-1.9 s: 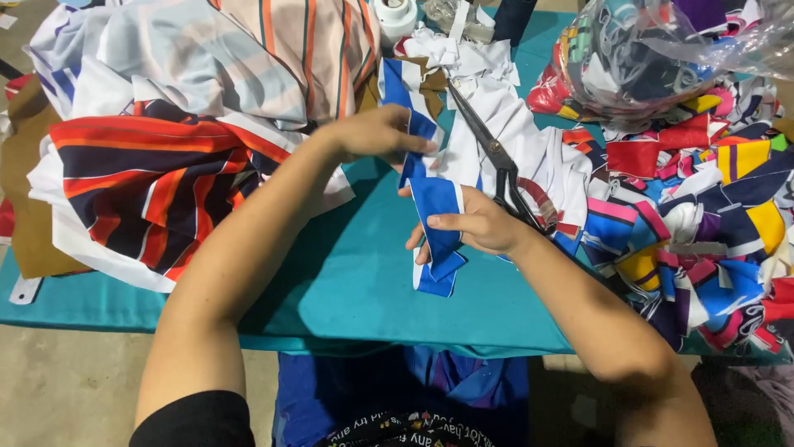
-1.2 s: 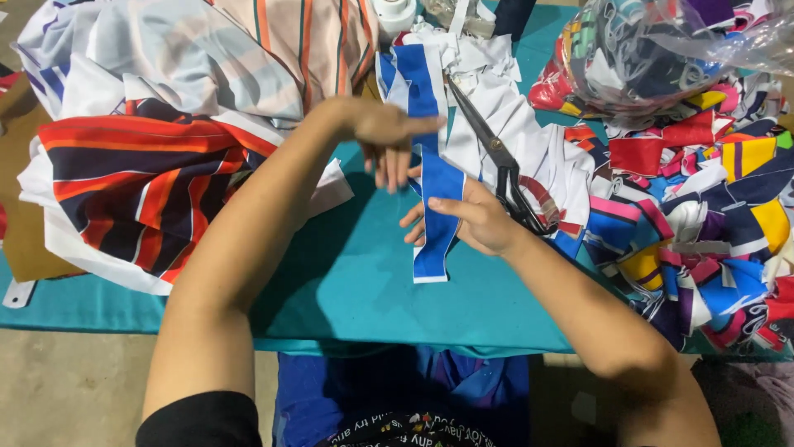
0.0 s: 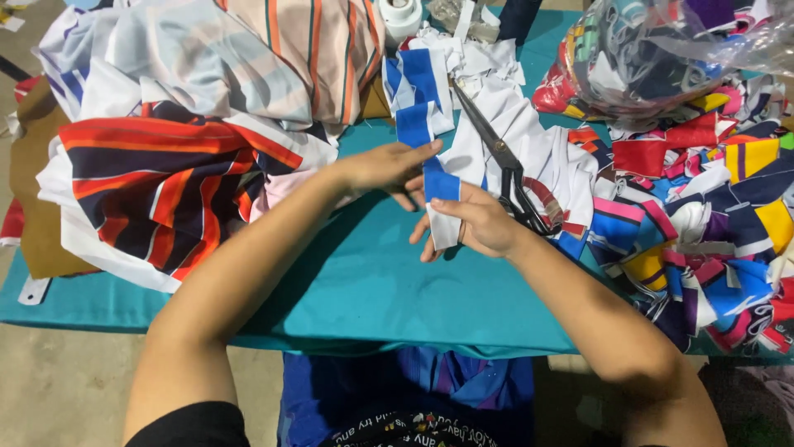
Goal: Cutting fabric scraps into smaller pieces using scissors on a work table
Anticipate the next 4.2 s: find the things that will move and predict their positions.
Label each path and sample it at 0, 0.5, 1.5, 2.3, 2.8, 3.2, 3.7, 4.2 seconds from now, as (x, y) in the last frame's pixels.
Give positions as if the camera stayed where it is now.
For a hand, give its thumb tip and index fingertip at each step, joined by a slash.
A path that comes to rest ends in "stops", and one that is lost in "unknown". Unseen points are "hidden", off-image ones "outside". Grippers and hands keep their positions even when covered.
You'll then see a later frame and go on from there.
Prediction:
blue and white fabric strip: (424, 149) (416, 162) (414, 165) (410, 161) (397, 154) (401, 154) (414, 154) (415, 158)
large black tailor scissors: (504, 155) (504, 155) (507, 156) (528, 119) (458, 119) (521, 119) (472, 136) (487, 144)
stack of white fabric strips with blue ends: (540, 168) (524, 170) (504, 194) (504, 194) (521, 184) (549, 183) (542, 178) (542, 178)
left hand: (445, 140)/(439, 187) (423, 146)/(413, 112) (415, 152)/(449, 153) (407, 145)/(440, 140) (387, 132)/(409, 124) (413, 141)/(426, 126) (410, 158)/(436, 160) (424, 166)/(440, 160)
right hand: (432, 200)/(408, 184) (491, 207)/(499, 178) (514, 206)/(526, 162) (510, 171)/(530, 121) (440, 146)/(452, 129) (489, 184)/(515, 150) (478, 163)/(459, 152) (483, 160)/(455, 166)

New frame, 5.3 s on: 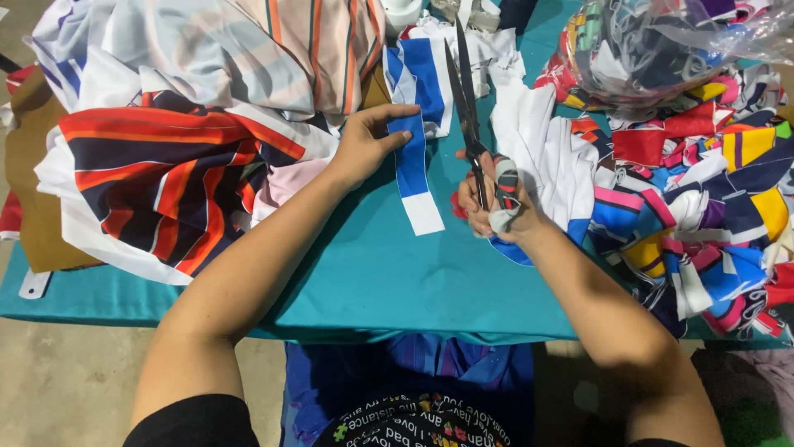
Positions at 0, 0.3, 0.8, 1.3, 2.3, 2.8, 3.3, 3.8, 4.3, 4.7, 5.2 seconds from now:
blue and white fabric strip: (408, 128) (396, 112) (390, 108) (391, 113) (399, 107) (374, 146) (405, 109) (394, 102) stops
large black tailor scissors: (473, 143) (451, 173) (440, 179) (435, 182) (445, 175) (477, 190) (496, 141) (484, 161) (488, 140) (458, 119) (466, 162)
stack of white fabric strips with blue ends: (546, 169) (546, 169) (546, 169) (546, 169) (546, 169) (546, 169) (539, 155) (539, 162) (548, 180) (537, 176) (539, 189)
left hand: (411, 132)/(420, 103) (403, 116)/(402, 82) (396, 120)/(387, 70) (385, 104)/(390, 73) (389, 118)/(419, 125) (371, 145)/(391, 123) (400, 93)/(419, 83) (401, 105)/(394, 69) (404, 105)/(396, 63) (406, 112)/(410, 80) (398, 106)/(394, 67)
right hand: (488, 150)/(451, 162) (467, 184)/(436, 192) (458, 212)/(430, 206) (454, 216)/(426, 209) (457, 202)/(429, 197) (503, 179)/(503, 221) (540, 155)/(487, 160) (543, 176)/(487, 190) (514, 153)/(475, 155) (464, 121)/(441, 121) (494, 178)/(454, 172)

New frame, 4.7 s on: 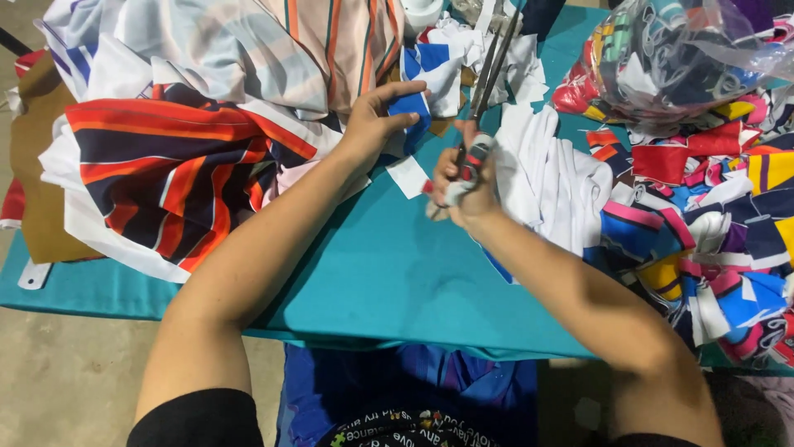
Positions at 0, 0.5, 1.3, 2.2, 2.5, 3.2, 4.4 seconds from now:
blue and white fabric strip: (411, 107) (405, 105) (411, 108) (393, 103) (402, 100) (405, 105) (409, 108)
large black tailor scissors: (471, 127) (478, 171) (469, 170) (463, 179) (461, 178) stops
left hand: (419, 118)/(424, 85) (410, 111)/(408, 71) (417, 111)/(408, 111) (402, 97)/(393, 56) (418, 116)/(401, 58) (425, 126)/(403, 55) (430, 131)/(407, 57)
right hand: (478, 130)/(453, 128) (506, 190)/(465, 181) (509, 188)/(465, 184) (497, 212)/(454, 197) (491, 217)/(454, 199) (471, 216)/(451, 204) (460, 225)/(448, 206)

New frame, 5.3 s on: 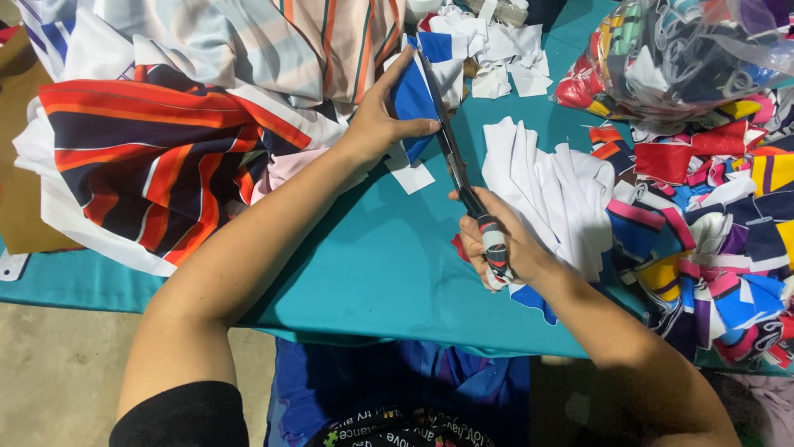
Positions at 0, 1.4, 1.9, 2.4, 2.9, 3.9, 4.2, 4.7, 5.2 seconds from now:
left hand: (436, 128)/(410, 46) (423, 116)/(416, 50) (425, 121)/(415, 51) (420, 107)/(413, 49) (422, 112)/(410, 49) (422, 107)/(412, 46) (420, 107)/(412, 47) (425, 115)/(412, 46) (429, 120)/(414, 46)

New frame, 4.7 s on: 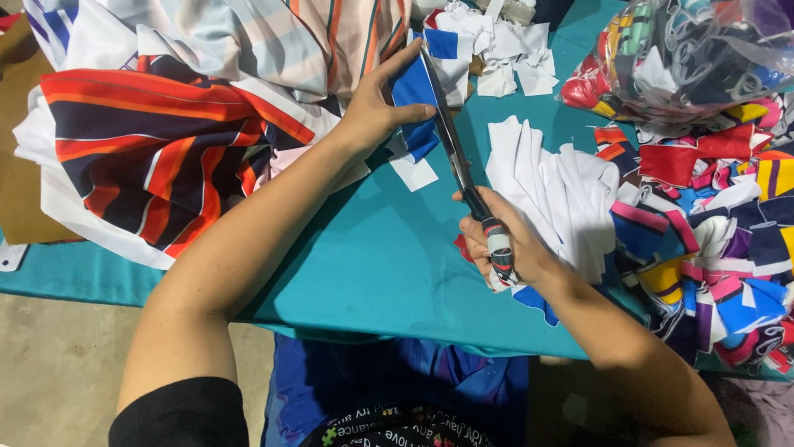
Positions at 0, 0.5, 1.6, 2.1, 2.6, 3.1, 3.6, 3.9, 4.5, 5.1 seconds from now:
blue and white fabric strip: (416, 96) (418, 97) (419, 95) (424, 97) (425, 97) (428, 99) (428, 102) (430, 103) (431, 104) (419, 96)
left hand: (430, 112)/(419, 43) (435, 117)/(422, 43) (435, 112)/(420, 41) (438, 118)/(419, 42) (440, 118)/(420, 41) (445, 124)/(425, 45) (447, 126)/(427, 47) (448, 128)/(430, 47) (449, 131)/(431, 50) (426, 104)/(426, 55)
right hand: (466, 224)/(455, 199) (459, 222)/(453, 200) (467, 221)/(456, 198) (466, 223)/(458, 200) (473, 202)/(459, 198) (464, 218)/(457, 199) stops

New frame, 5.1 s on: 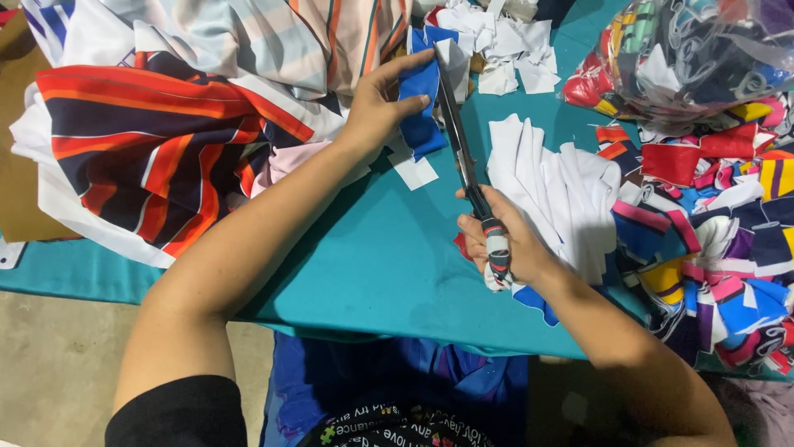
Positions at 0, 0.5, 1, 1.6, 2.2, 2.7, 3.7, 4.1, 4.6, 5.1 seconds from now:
blue and white fabric strip: (421, 94) (413, 98) (437, 112) (433, 118) (436, 111) stops
large black tailor scissors: (465, 168) (542, 188) (555, 157) (503, 133) (514, 153) (527, 167) (529, 173) (510, 163) (474, 162) (473, 162)
left hand: (428, 102)/(428, 53) (400, 72)/(413, 56) (435, 137)/(453, 148) (418, 91)/(445, 79) (438, 75)/(443, 47) (427, 67)/(417, 26) (429, 59)/(439, 41) (440, 82)/(440, 32) (440, 82)/(433, 26) (441, 84)/(435, 27)
right hand: (460, 218)/(456, 198) (562, 249)/(549, 216) (544, 211)/(566, 179) (465, 179)/(492, 138) (539, 177)/(495, 156) (572, 183)/(518, 186) (566, 195)/(509, 184) (547, 183)/(497, 176) (480, 185)/(460, 178) (472, 192)/(457, 180)

